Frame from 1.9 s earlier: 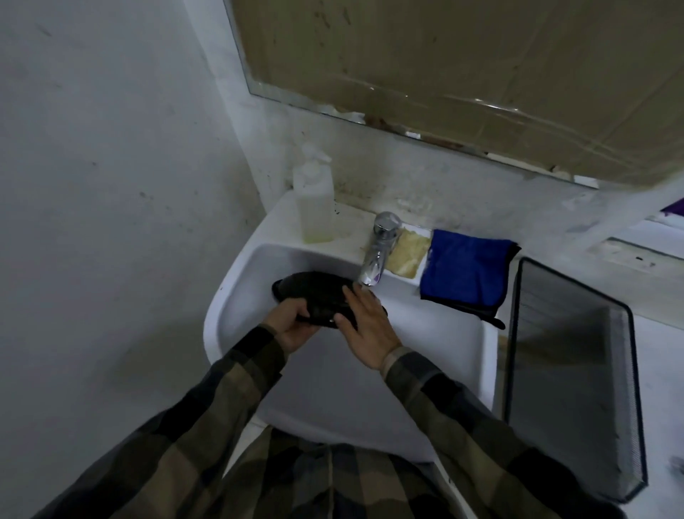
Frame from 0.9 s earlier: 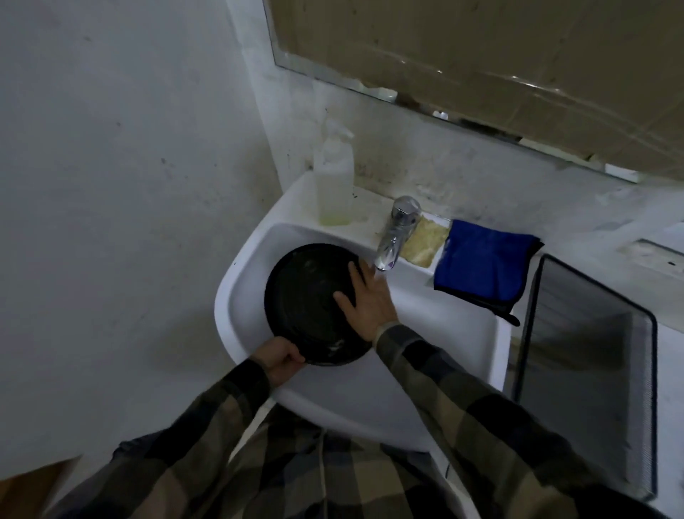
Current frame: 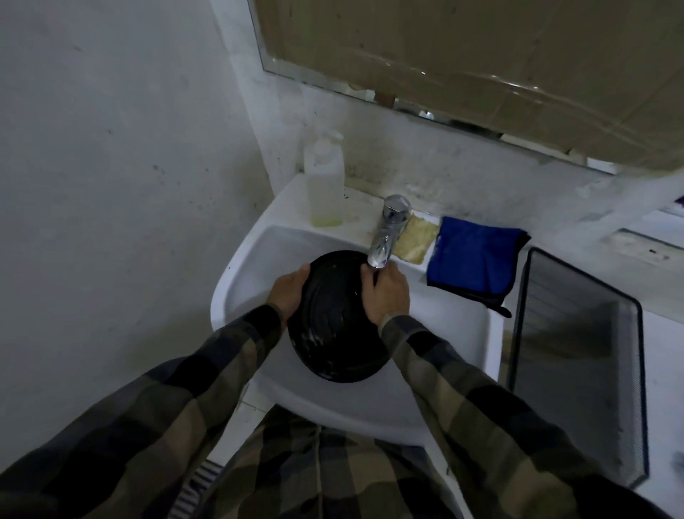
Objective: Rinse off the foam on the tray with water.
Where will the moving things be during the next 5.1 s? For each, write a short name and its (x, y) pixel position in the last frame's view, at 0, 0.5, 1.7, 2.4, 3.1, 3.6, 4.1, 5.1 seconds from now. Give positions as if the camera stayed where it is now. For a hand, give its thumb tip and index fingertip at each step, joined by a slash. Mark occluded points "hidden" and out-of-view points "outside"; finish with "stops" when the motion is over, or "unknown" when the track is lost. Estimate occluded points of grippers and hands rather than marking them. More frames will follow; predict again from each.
round black tray: (339, 316) (353, 314) (398, 313) (358, 320) (373, 323) (350, 316) (334, 304) (329, 308)
left hand: (307, 261)/(318, 275) (325, 256)/(331, 264) (338, 269)/(335, 276) (319, 271)/(331, 289) (334, 269)/(344, 285) (289, 280)/(294, 290) (278, 291)/(283, 298) (266, 283)/(283, 300)
right hand: (362, 265)/(373, 265) (406, 291)/(397, 290) (446, 337)/(422, 327) (413, 331)/(424, 332) (340, 309)/(340, 282) (371, 314)/(395, 295) (338, 292)/(340, 273) (374, 293)/(367, 282)

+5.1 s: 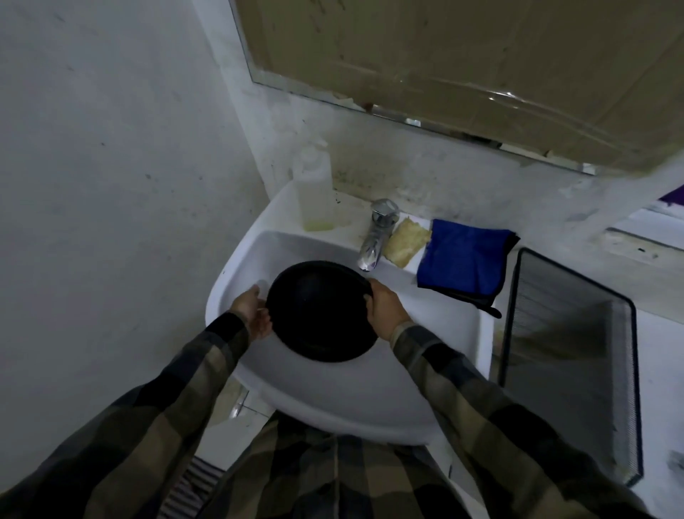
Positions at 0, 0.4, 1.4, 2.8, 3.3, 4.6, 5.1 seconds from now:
round black tray: (322, 310) (339, 313) (360, 316) (301, 297) (295, 299) (318, 312) (312, 310)
left hand: (260, 287)/(276, 304) (293, 306)/(295, 301) (306, 317)/(318, 306) (269, 295)/(264, 271) (265, 283)/(260, 271) (268, 310)/(282, 278) (264, 274)/(269, 290)
right hand: (365, 296)/(359, 285) (390, 302)/(390, 294) (328, 362)/(324, 336) (370, 281)/(375, 239) (315, 341)/(319, 322) (362, 373)/(358, 339) (358, 342)/(356, 327)

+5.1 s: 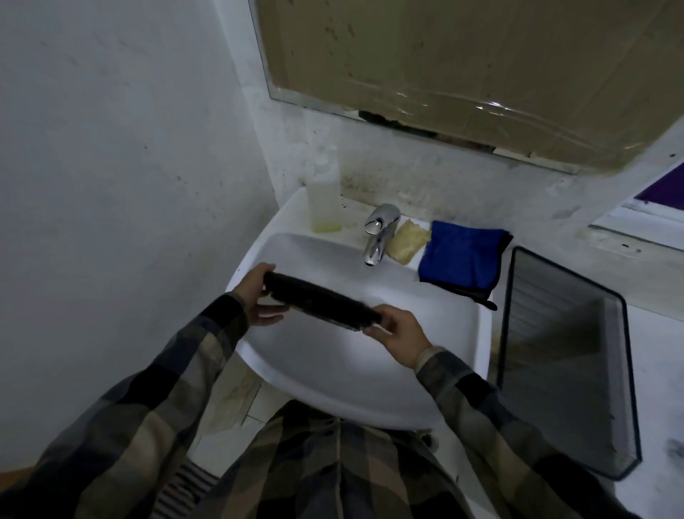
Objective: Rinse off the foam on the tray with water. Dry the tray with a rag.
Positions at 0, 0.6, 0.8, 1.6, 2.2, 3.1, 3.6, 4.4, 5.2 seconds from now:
round black tray: (322, 301) (331, 319) (334, 320) (333, 330) (317, 313) (348, 323) (397, 328) (402, 266) (412, 261)
blue rag with black trim: (464, 260) (464, 260) (464, 260) (464, 260) (462, 252) (456, 283) (391, 270) (448, 272) (451, 286)
left hand: (279, 267)/(282, 282) (285, 283)/(295, 306) (288, 294)/(281, 299) (287, 320)/(301, 316) (267, 292)/(290, 291) (295, 284)/(326, 287) (355, 268)/(376, 270) (359, 212)/(375, 211) (365, 208)/(382, 208)
right hand: (365, 331)/(362, 317) (377, 322)/(379, 308) (381, 340)/(385, 328) (435, 296)/(444, 269) (460, 274)/(455, 258) (449, 273)/(457, 258) (358, 297)/(375, 265) (445, 301)/(436, 269) (453, 314)/(438, 286)

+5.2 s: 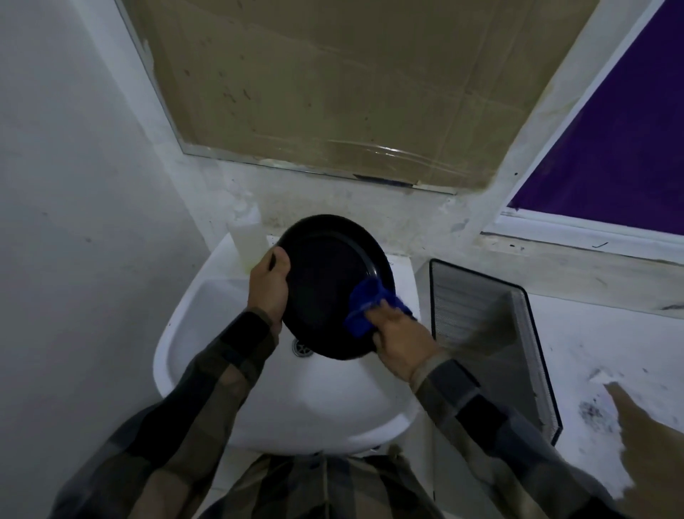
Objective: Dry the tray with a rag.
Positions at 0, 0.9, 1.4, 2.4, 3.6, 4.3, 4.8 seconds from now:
round black tray: (333, 287) (362, 326) (343, 325) (355, 314) (351, 293) (347, 274) (352, 288)
blue rag with black trim: (372, 304) (323, 292) (378, 255) (376, 239) (383, 230) (413, 265) (385, 228)
left hand: (282, 245)/(299, 243) (306, 267)/(328, 279) (302, 269)/(312, 260) (341, 249)/(335, 256) (340, 230)/(337, 235) (299, 259)/(295, 262) (339, 229)/(335, 236)
right hand: (379, 329)/(363, 305) (309, 331)/(305, 297) (368, 279)/(378, 255) (382, 267)/(377, 223) (388, 256)/(390, 214) (398, 277)/(418, 261) (381, 250)/(392, 214)

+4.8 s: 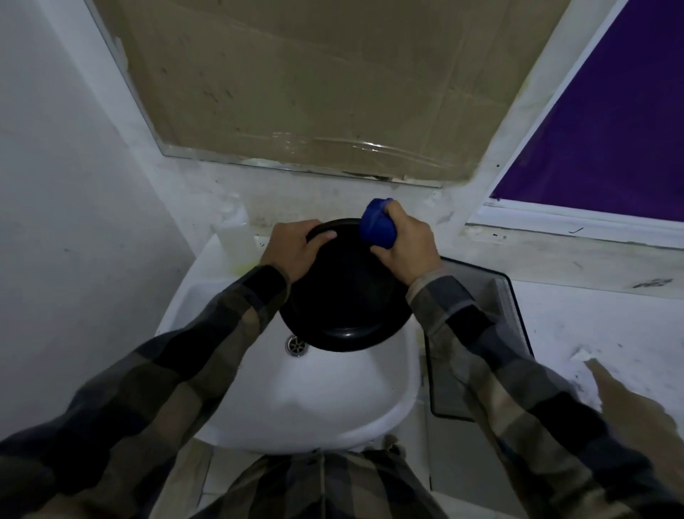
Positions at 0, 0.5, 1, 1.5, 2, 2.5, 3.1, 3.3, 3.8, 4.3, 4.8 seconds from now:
round black tray: (345, 285) (345, 268) (338, 256) (367, 284) (370, 276) (341, 273) (343, 255) (356, 253) (351, 282) (349, 306) (342, 298)
blue rag with black trim: (376, 224) (412, 268) (398, 278) (341, 263) (325, 293) (351, 306) (388, 237) (415, 210) (440, 220) (380, 235) (356, 227)
left hand: (330, 227)/(326, 233) (297, 235)/(299, 245) (294, 253)/(294, 235) (318, 260)/(325, 252) (306, 251)/(326, 253) (280, 236)/(299, 238) (281, 218)/(286, 235) (288, 216)/(302, 227) (313, 235)/(329, 248) (329, 245)/(345, 261) (325, 234)/(343, 245)
right hand: (373, 246)/(381, 209) (388, 270)/(415, 264) (385, 279)/(404, 270) (324, 298)/(325, 258) (335, 319)/(317, 281) (355, 346)/(350, 306) (385, 258)/(380, 238) (404, 238)/(400, 221) (413, 234)/(423, 235) (362, 235)/(365, 236) (362, 246)/(353, 216)

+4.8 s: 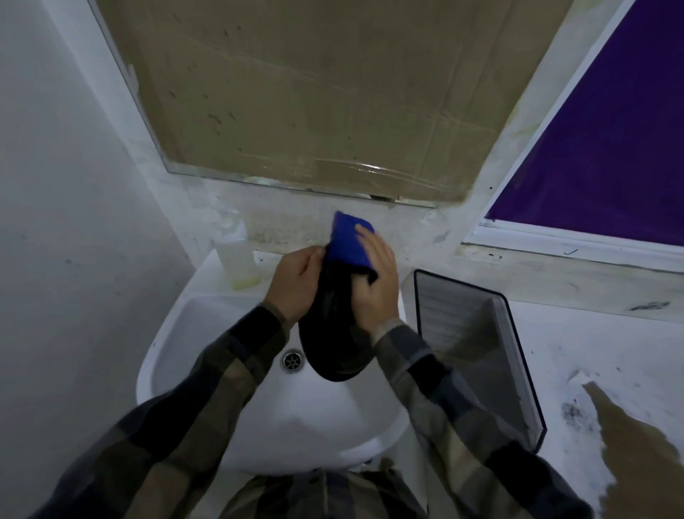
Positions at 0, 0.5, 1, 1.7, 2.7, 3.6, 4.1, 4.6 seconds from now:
round black tray: (336, 314) (332, 276) (342, 280) (357, 290) (326, 293) (336, 312) (339, 271) (343, 250)
blue rag with black trim: (351, 244) (354, 288) (343, 236) (324, 258) (364, 225) (372, 229) (417, 280) (407, 288)
left hand: (320, 250)/(337, 262) (286, 243)/(304, 252) (310, 231)/(326, 247) (311, 257)/(324, 261) (286, 246)/(300, 261) (338, 233)/(337, 252) (266, 245)/(285, 255) (279, 246)/(296, 247)
right hand: (356, 264)/(349, 234) (321, 303)/(348, 287) (322, 256)/(338, 221) (314, 278)/(326, 237) (339, 225)/(348, 231) (346, 233)/(358, 251) (406, 252)/(394, 268) (412, 257)/(395, 259)

